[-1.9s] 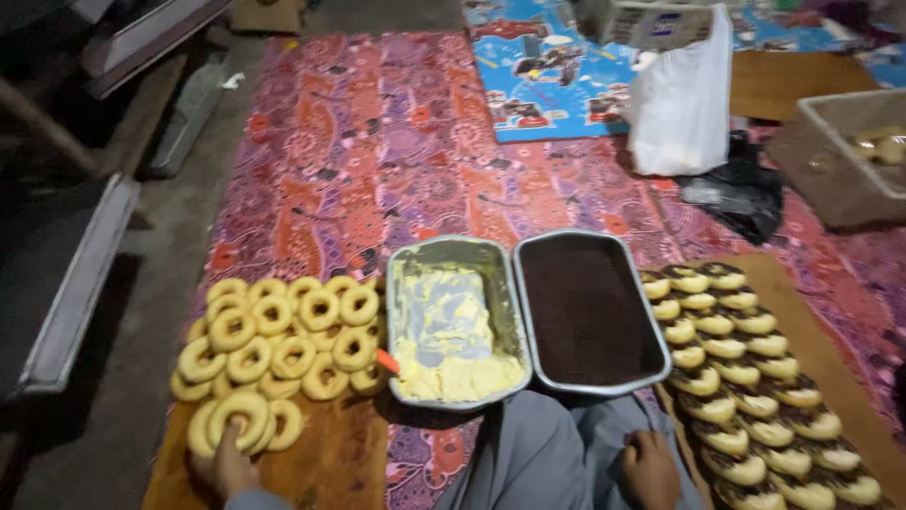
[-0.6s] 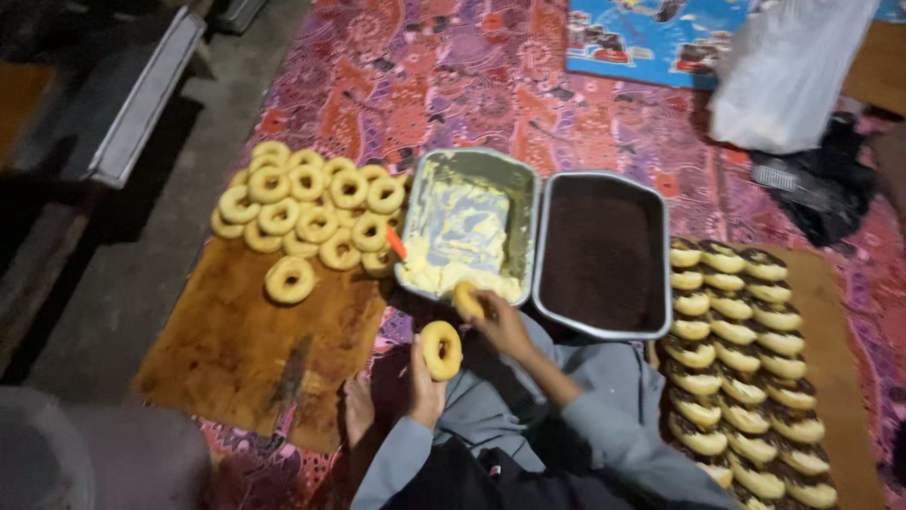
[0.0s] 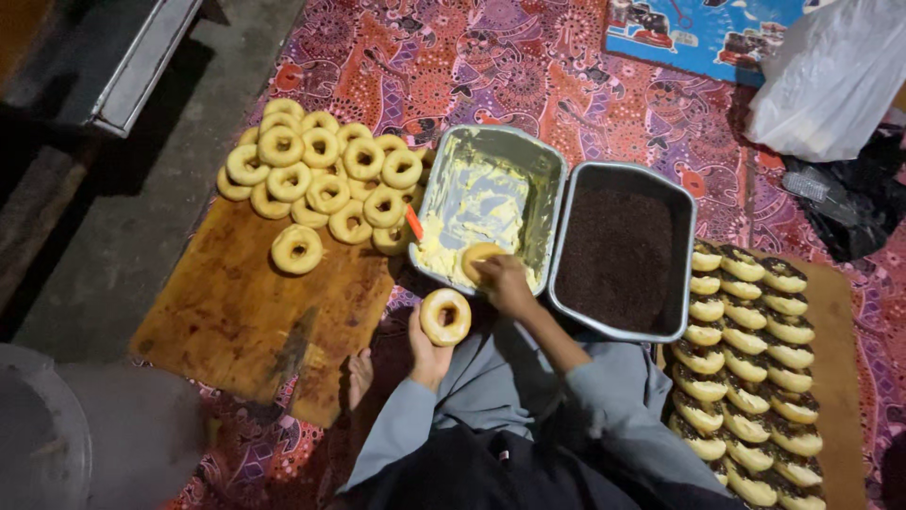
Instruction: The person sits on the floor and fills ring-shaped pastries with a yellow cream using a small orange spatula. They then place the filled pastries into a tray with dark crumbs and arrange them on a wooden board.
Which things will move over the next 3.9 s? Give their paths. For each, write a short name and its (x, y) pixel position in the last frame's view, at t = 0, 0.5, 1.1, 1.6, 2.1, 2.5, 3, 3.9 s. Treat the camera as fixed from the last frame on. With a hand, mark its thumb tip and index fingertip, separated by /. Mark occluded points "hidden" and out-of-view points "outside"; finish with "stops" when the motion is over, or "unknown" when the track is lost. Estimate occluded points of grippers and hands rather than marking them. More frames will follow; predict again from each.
ring doughnut: (483, 262) (488, 262) (508, 310) (601, 260) (609, 287) (804, 451) outside outside
ring doughnut: (444, 316) (450, 321) (488, 334) (544, 346) (538, 347) (532, 348) (549, 358) (534, 356)
left hand: (414, 306)/(436, 298) (423, 313)/(440, 301) (459, 308)/(485, 303) (507, 325)/(530, 325) (502, 331)/(528, 333) (493, 323)/(517, 326) (498, 326)/(522, 338) (500, 335)/(530, 335)
right hand: (480, 284)/(471, 263) (482, 280)/(479, 263) (518, 346)/(510, 320) (595, 274)/(602, 252) (623, 289)/(612, 272) (853, 474)/(841, 452) outside (605, 422)/(598, 414)

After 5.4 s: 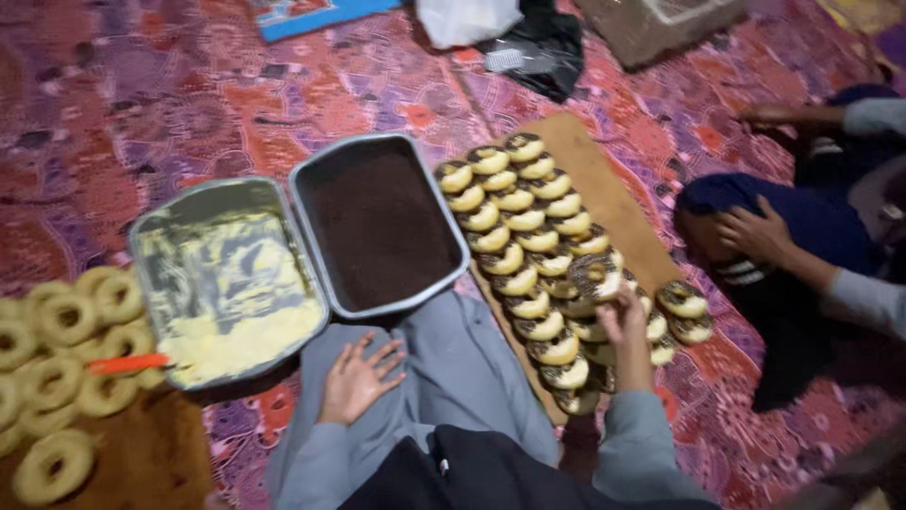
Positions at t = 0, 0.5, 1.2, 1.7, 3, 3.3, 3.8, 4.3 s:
ring doughnut: (596, 276) (680, 276) (649, 290) stops
ring doughnut: (54, 468) (54, 468) (54, 468) (56, 445) (270, 393) (274, 385) (274, 385) (281, 391)
ring doughnut: hidden hidden hidden hidden (243, 365) (257, 319) (262, 315) (242, 373)
left hand: (349, 346)/(375, 337) (358, 348)/(379, 337) (252, 398)/(274, 385) (61, 438)/(44, 475) (227, 408)/(248, 378) (236, 403)/(247, 380) (232, 404)/(249, 375) (241, 395)/(260, 364)
right hand: (624, 271)/(612, 271) (696, 274)/(703, 268) (509, 295)/(510, 281) (433, 296)/(425, 278) (263, 372)/(246, 361) (262, 339)/(247, 326) (264, 332)/(251, 320) (267, 393)/(234, 374)

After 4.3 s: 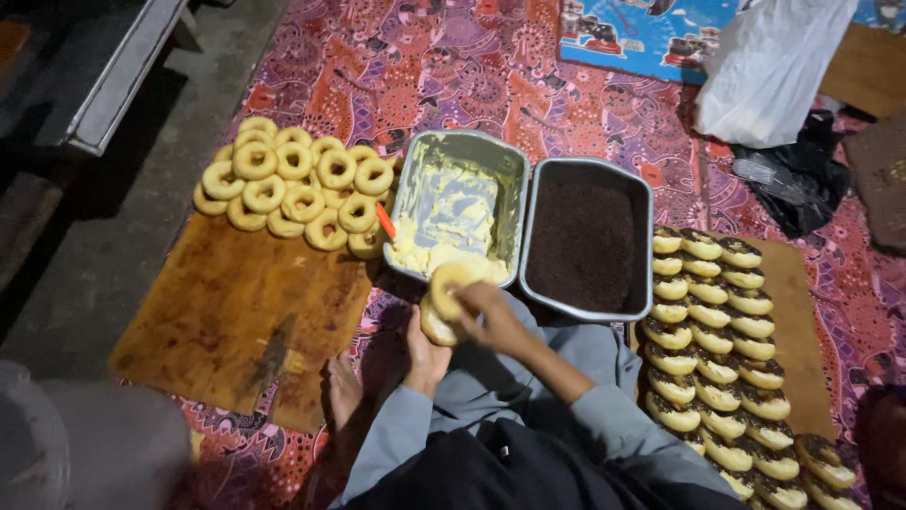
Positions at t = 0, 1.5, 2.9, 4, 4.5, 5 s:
ring doughnut: (439, 323) (481, 326) (484, 315) (495, 338) (485, 335) (522, 362)
ring doughnut: (453, 289) (507, 317) (507, 294) (670, 328) (842, 429) (827, 430)
left hand: (413, 307)/(436, 293) (463, 309)/(494, 303) (465, 291)/(488, 285) (475, 315)/(497, 313) (469, 314)/(495, 311) (514, 334)/(532, 338)
right hand: (458, 315)/(449, 286) (513, 355)/(516, 326) (504, 333)/(511, 287) (703, 344)/(687, 322) (873, 440)/(881, 428) (668, 366)/(653, 349)

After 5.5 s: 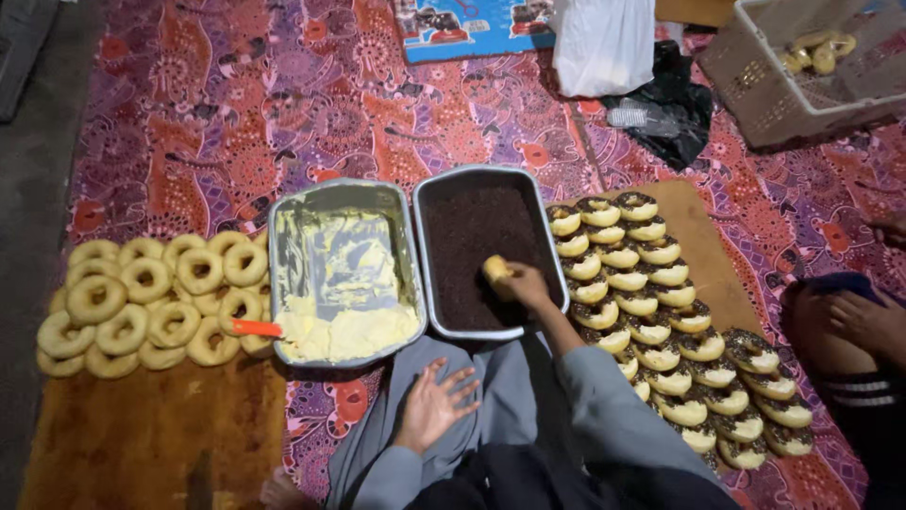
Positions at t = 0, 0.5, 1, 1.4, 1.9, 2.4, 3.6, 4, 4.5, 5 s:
ring doughnut: (498, 275) (519, 293) (731, 327) (738, 318) (734, 327) hidden (726, 330) stops
ring doughnut: (242, 310) (242, 310) (242, 310) (242, 310) (242, 310) (242, 310) (265, 382) (351, 410) (301, 416) (332, 379)
ring doughnut: (245, 264) (245, 264) (245, 264) (245, 264) (245, 264) (245, 264) (241, 373) (386, 374) (346, 308) (330, 313)
left hand: (426, 368)/(446, 364) (422, 360)/(443, 357) (424, 354)/(448, 351) (414, 358)/(443, 352) (406, 367)/(427, 362) (209, 335)/(225, 335) (258, 386)/(238, 393) (346, 408)/(334, 405) (262, 424)/(287, 402) (297, 383)/(311, 370)
right hand: (500, 279)/(502, 265) (544, 287)/(527, 279) (760, 336)/(766, 323) (774, 317)/(779, 309) (756, 311)/(765, 297) (501, 371)/(494, 360) (420, 384)/(413, 364) (392, 385)/(386, 363) (352, 314)/(342, 304) (341, 327)/(329, 312)

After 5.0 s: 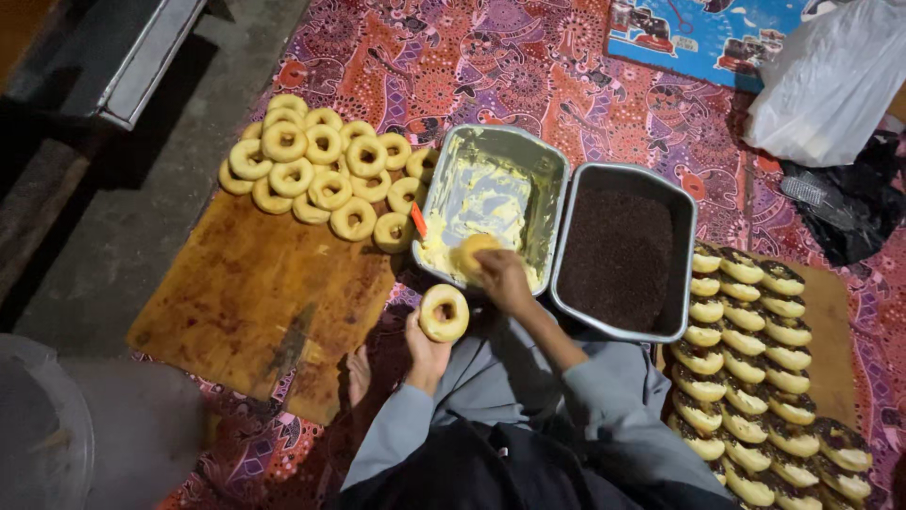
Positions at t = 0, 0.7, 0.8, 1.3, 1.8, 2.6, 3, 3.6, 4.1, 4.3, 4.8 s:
ring doughnut: (443, 313) (452, 312) (449, 317) (495, 319) (525, 314) (540, 346) (547, 346) (563, 360) (606, 310) (595, 296) (654, 319)
ring doughnut: (478, 255) (471, 281) (465, 313) (532, 287) (559, 313) (689, 348) (873, 427) (848, 418) stops
left hand: (415, 304)/(430, 297) (422, 309)/(446, 293) (424, 302)/(448, 290) (466, 307)/(491, 295) (499, 295)/(526, 290) (516, 327)/(541, 329) (523, 323)/(550, 330) (544, 340)/(572, 351) (559, 348)/(567, 338) (563, 359)/(550, 364) (541, 337)/(547, 357)
right hand: (481, 271)/(477, 254) (481, 301)/(480, 281) (477, 343)/(468, 323) (528, 319)/(532, 284) (570, 345)/(565, 313) (721, 357)/(708, 344) (895, 436)/outside (783, 400)/(787, 389) (628, 310)/(618, 298) (601, 294)/(607, 286) (686, 326)/(669, 311)

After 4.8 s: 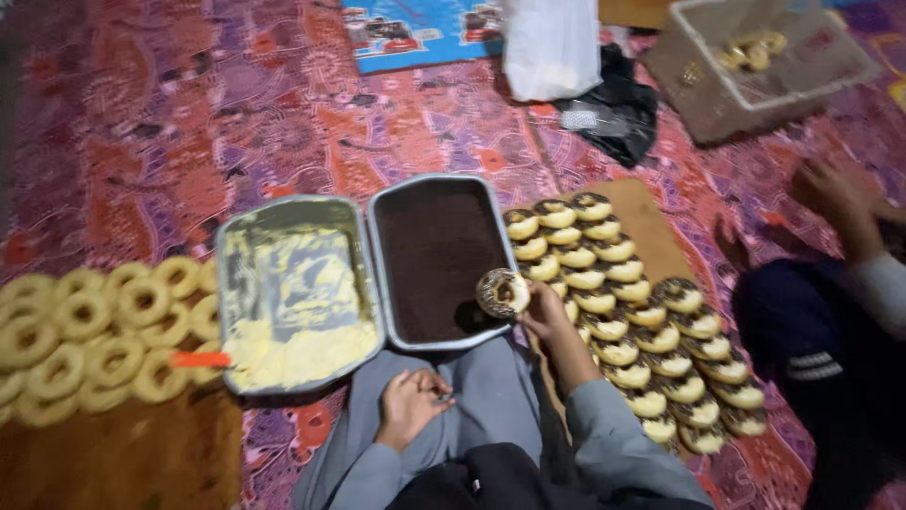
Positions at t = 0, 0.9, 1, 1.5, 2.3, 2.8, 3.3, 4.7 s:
ring doughnut: (501, 293) (670, 271) hidden hidden hidden hidden hidden hidden
ring doughnut: (205, 363) (205, 363) (205, 363) (205, 363) (193, 308) (321, 460) (283, 431) (306, 420)
ring doughnut: (207, 317) (207, 317) (207, 317) (207, 317) (209, 312) (320, 424) (293, 352) (293, 418)
left hand: (407, 371)/(421, 387) (379, 403)/(397, 415) (338, 417)/(357, 424) (193, 354)/(190, 364) (220, 313)/(197, 309) (324, 459)/(300, 436) (259, 437)/(284, 408) (282, 414)/(305, 383)
right hand: (526, 287)/(509, 280) (681, 261)/(682, 251) (646, 249)/(647, 229) (393, 366)/(342, 357) (432, 396)/(420, 377) (341, 412)/(335, 399) (311, 370)/(293, 352) (332, 421)/(310, 402)

